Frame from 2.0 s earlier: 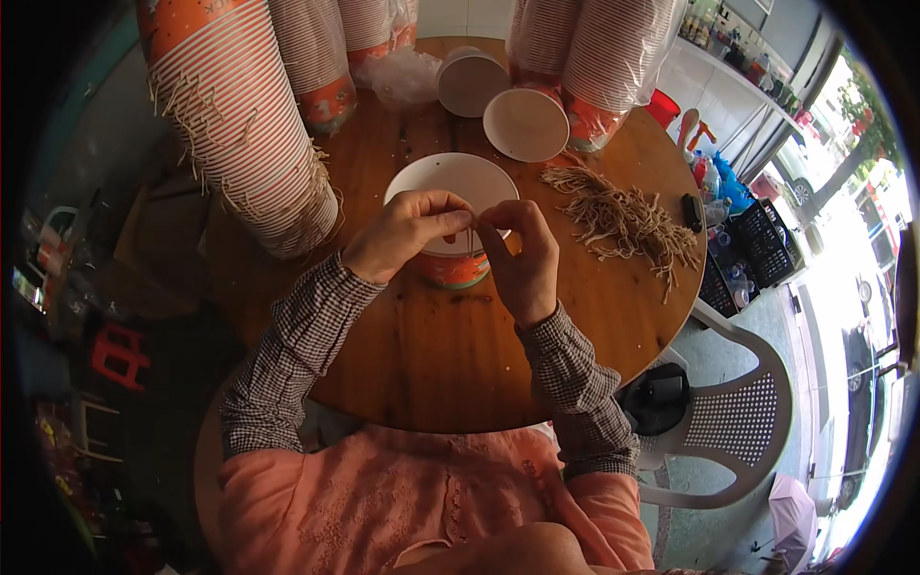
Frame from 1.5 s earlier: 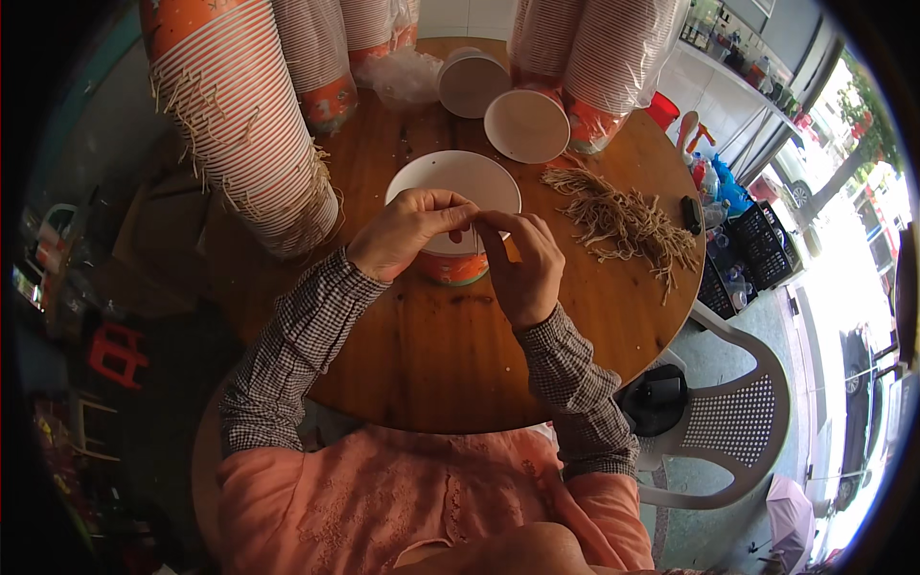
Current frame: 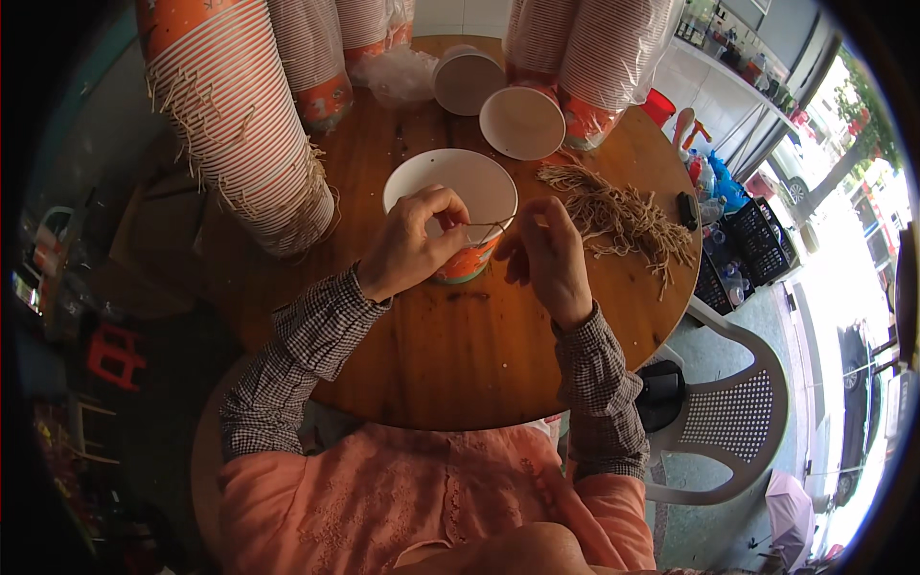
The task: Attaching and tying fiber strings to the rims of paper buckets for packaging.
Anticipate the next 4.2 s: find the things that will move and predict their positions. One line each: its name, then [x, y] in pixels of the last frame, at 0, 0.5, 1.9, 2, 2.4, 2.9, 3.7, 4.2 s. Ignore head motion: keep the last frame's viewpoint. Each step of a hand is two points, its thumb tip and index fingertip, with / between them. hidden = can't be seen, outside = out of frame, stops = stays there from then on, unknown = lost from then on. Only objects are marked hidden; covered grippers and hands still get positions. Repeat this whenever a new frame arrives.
orange paper bucket: [451, 201] [451, 204] [464, 216] [465, 222] [449, 215] stops
tan fiber string: [492, 224] [510, 231] [556, 233] [567, 243] [554, 228] [532, 257] [496, 309] [496, 320]
left hand: [462, 227]/[460, 221] [504, 236]/[506, 227] [484, 262]/[479, 263] [475, 263]/[474, 261] [382, 223]/[391, 207] [506, 285]/[520, 303] [493, 291]/[481, 310] [498, 307]/[487, 305]
right hand: [522, 215]/[519, 220] [522, 220]/[519, 222] [597, 192]/[600, 166] [614, 194]/[611, 173] [640, 222]/[626, 208] [583, 244]/[573, 234] [521, 312]/[518, 318] [512, 314]/[513, 315]

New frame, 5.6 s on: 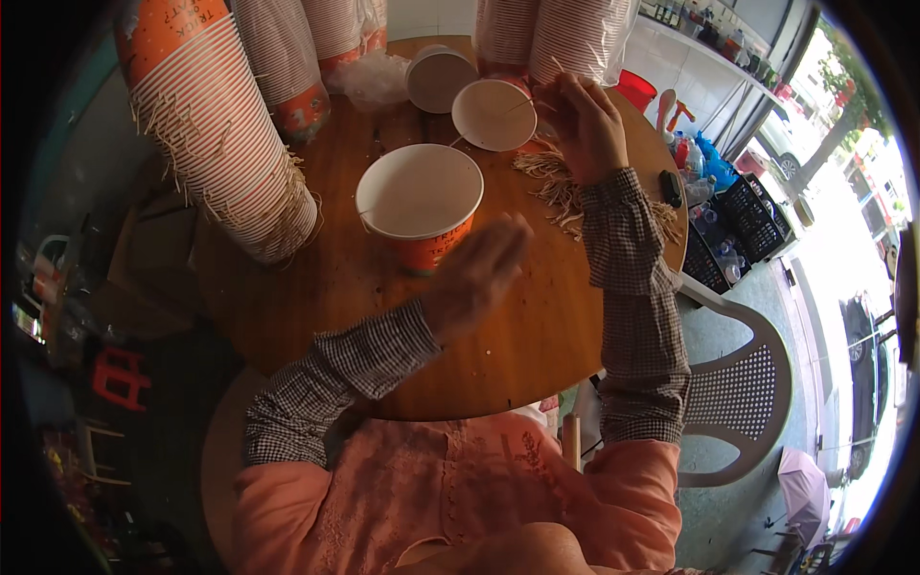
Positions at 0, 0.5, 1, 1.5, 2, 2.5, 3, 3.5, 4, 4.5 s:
orange paper bucket: [420, 206] [406, 236] [400, 238] [401, 238] [413, 231] [434, 231] stops
tan fiber string: [471, 132] [429, 226] [456, 231] [455, 233] [480, 247] [424, 216] [428, 216] [430, 213] [444, 251] [447, 258]
left hand: [515, 276]/[534, 240] [362, 278]/[380, 263] [436, 283]/[441, 249] [434, 279]/[441, 254] [430, 279]/[435, 265] [439, 279]/[432, 273] [427, 251]/[425, 237] [446, 260]/[440, 250] [441, 261]/[440, 261] [443, 266]/[442, 265]
right hand: [577, 77]/[565, 80] [558, 198]/[548, 201] [475, 287]/[468, 286] [468, 282]/[462, 281] [463, 285]/[465, 277] [456, 244]/[457, 237] [447, 258]/[447, 250] [452, 240]/[456, 241] [495, 226]/[487, 213] [464, 256]/[465, 243]

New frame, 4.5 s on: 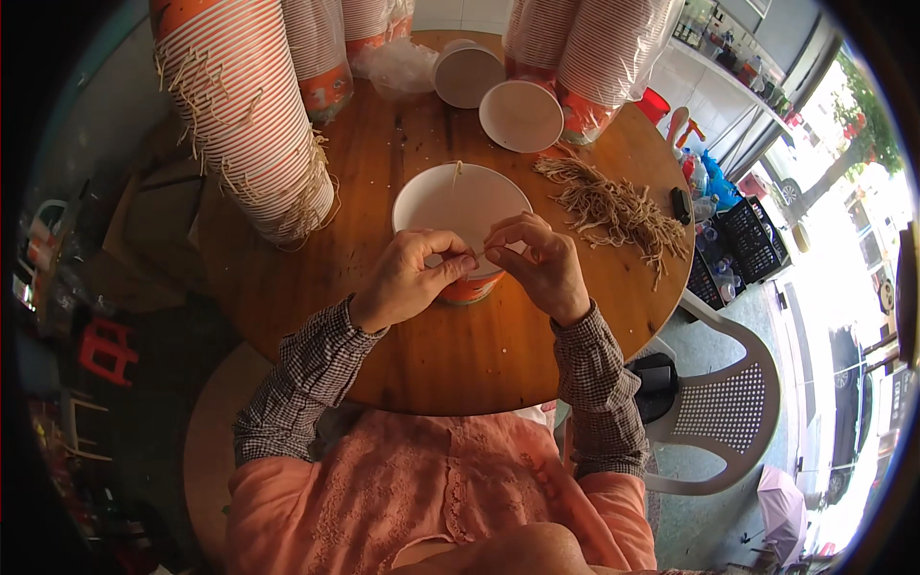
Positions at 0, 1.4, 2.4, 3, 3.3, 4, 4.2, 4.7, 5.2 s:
orange paper bucket: [463, 227] [467, 225] [481, 237] [488, 239] [489, 244] [494, 243] stops
tan fiber string: [477, 254] [473, 210] [498, 217] [505, 214] [507, 217] [514, 227] [518, 228] [514, 222] [509, 227]
left hand: [474, 262]/[471, 262] [463, 240]/[466, 231] [475, 259]/[476, 252] [478, 263]/[480, 257] [482, 270]/[483, 265] [486, 256]/[482, 253] [490, 263]/[490, 258] [487, 262]/[491, 264] [485, 256]/[493, 261]
right hand: [495, 254]/[496, 241] [489, 273]/[487, 265] [493, 261]/[489, 245] [494, 260]/[494, 257] [500, 264]/[502, 260] [502, 265]/[504, 260] [505, 263]/[507, 260] [506, 267]/[504, 256] [504, 271]/[501, 257]

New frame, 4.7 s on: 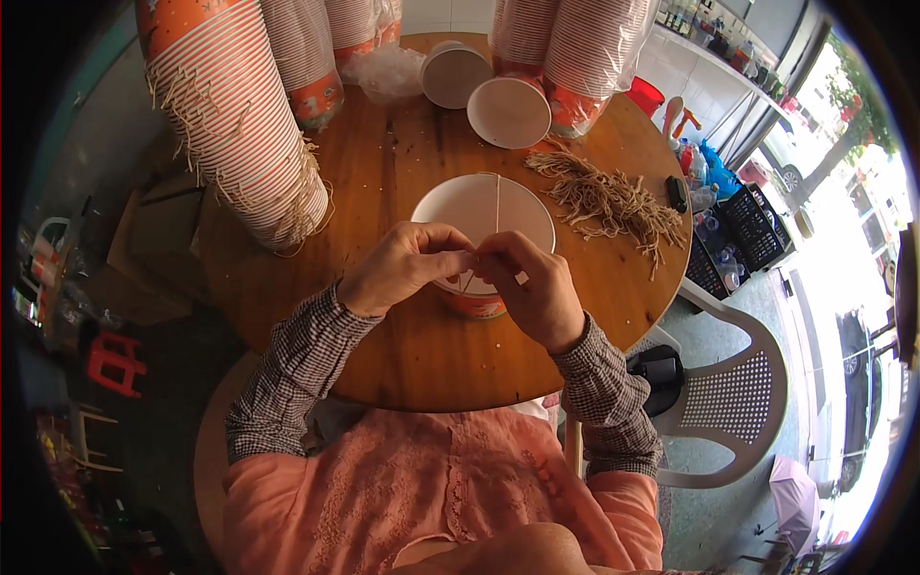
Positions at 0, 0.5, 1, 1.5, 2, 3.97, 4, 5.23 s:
orange paper bucket: [482, 237] [481, 236] [486, 239] [488, 240] [488, 251] outside outside hidden
tan fiber string: [497, 216] [493, 220] [502, 219] [510, 219] [520, 216] hidden hidden hidden
left hand: [472, 256]/[478, 259] [469, 250]/[479, 255] [481, 270]/[482, 260] [470, 293]/[467, 284] [495, 269]/[488, 258] outside unknown
right hand: [491, 260]/[489, 249] [489, 264]/[485, 250] [500, 255]/[497, 249] [512, 245]/[512, 241] [506, 250]/[505, 229] [494, 208]/[488, 192] [489, 210]/[483, 194] [535, 176]/[534, 170]

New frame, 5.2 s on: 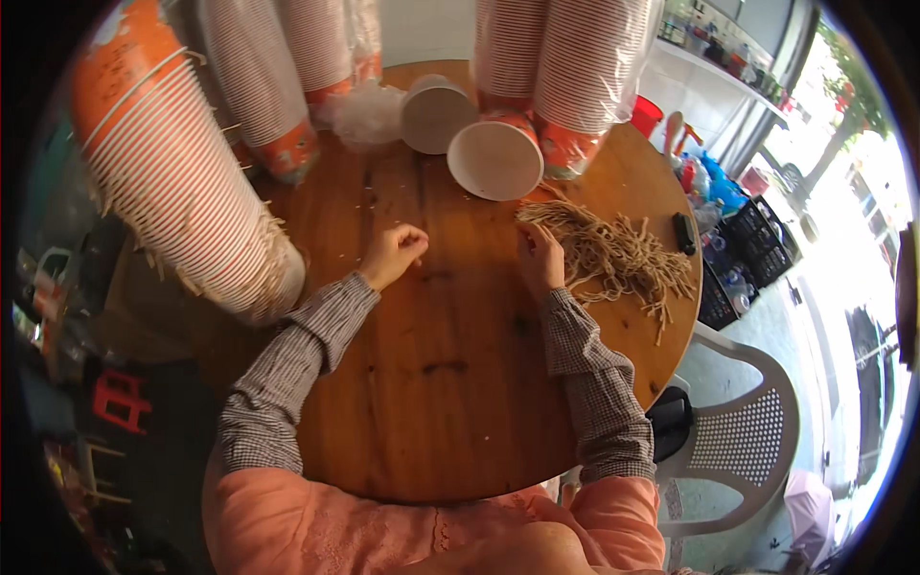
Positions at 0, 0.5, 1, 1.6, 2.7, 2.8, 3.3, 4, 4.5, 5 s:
orange paper bucket: [496, 157] [498, 159] [483, 170] [402, 237] [402, 234] [402, 234] [402, 234] [402, 234] [406, 229] [393, 240]
tan fiber string: hidden hidden hidden hidden [519, 277] [520, 278] [516, 295] [512, 296] [474, 272] [519, 291]
left hand: [427, 241]/[427, 240] [460, 172]/[448, 169] [433, 189]/[410, 154] [424, 268]/[424, 251] [462, 303]/[484, 311] [466, 308]/[485, 321] [450, 316]/[445, 318] [449, 314]/[446, 310] [437, 281]/[432, 258] [437, 264]/[435, 248]
right hand: [526, 234]/[524, 226] [532, 179]/[547, 180] [531, 187]/[539, 179] [618, 237]/[617, 235] [487, 285]/[483, 289] [485, 287]/[482, 291] [463, 314]/[463, 313] [462, 317]/[466, 313] [481, 272]/[477, 277] [462, 261]/[455, 259]

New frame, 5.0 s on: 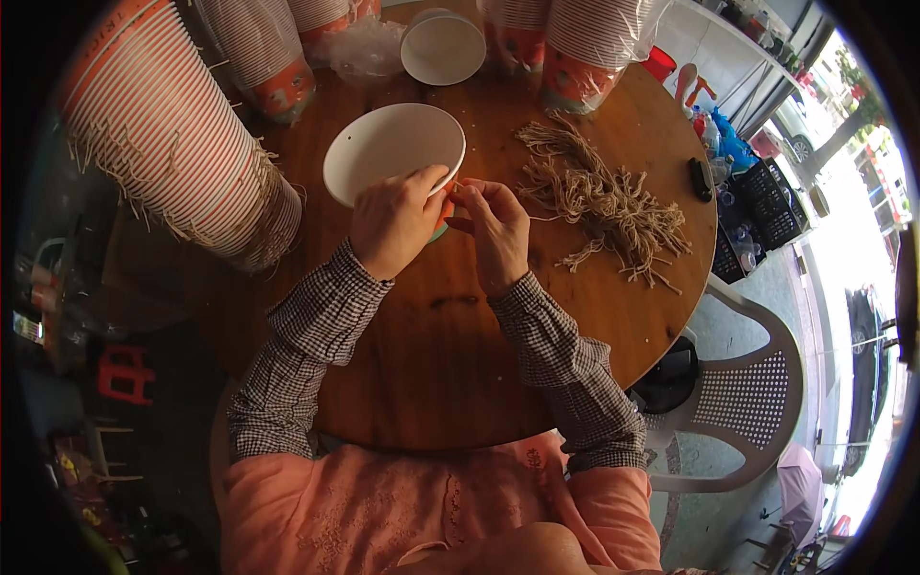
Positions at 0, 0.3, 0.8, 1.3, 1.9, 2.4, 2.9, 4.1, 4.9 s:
orange paper bucket: [398, 165] [398, 165] [408, 164] [372, 177] [406, 165] [426, 176] [441, 169] stops
tan fiber string: [535, 218] [534, 218] [533, 207] [507, 200] [538, 215] [538, 252] [470, 206] [487, 224] [478, 237]
left hand: [447, 188]/[444, 171] [445, 190]/[445, 170] [442, 196]/[437, 194] [395, 212]/[389, 206] [407, 203]/[402, 203] [425, 199]/[423, 185] [469, 191]/[469, 187] [476, 195]/[480, 191] [476, 188]/[474, 178]
right hand: [474, 185]/[466, 184] [470, 185]/[462, 185] [461, 206]/[466, 201] [602, 201]/[602, 184] [467, 226]/[464, 220] [450, 228]/[451, 205] [486, 217]/[483, 197] [507, 184]/[508, 169] [488, 208]/[491, 186]

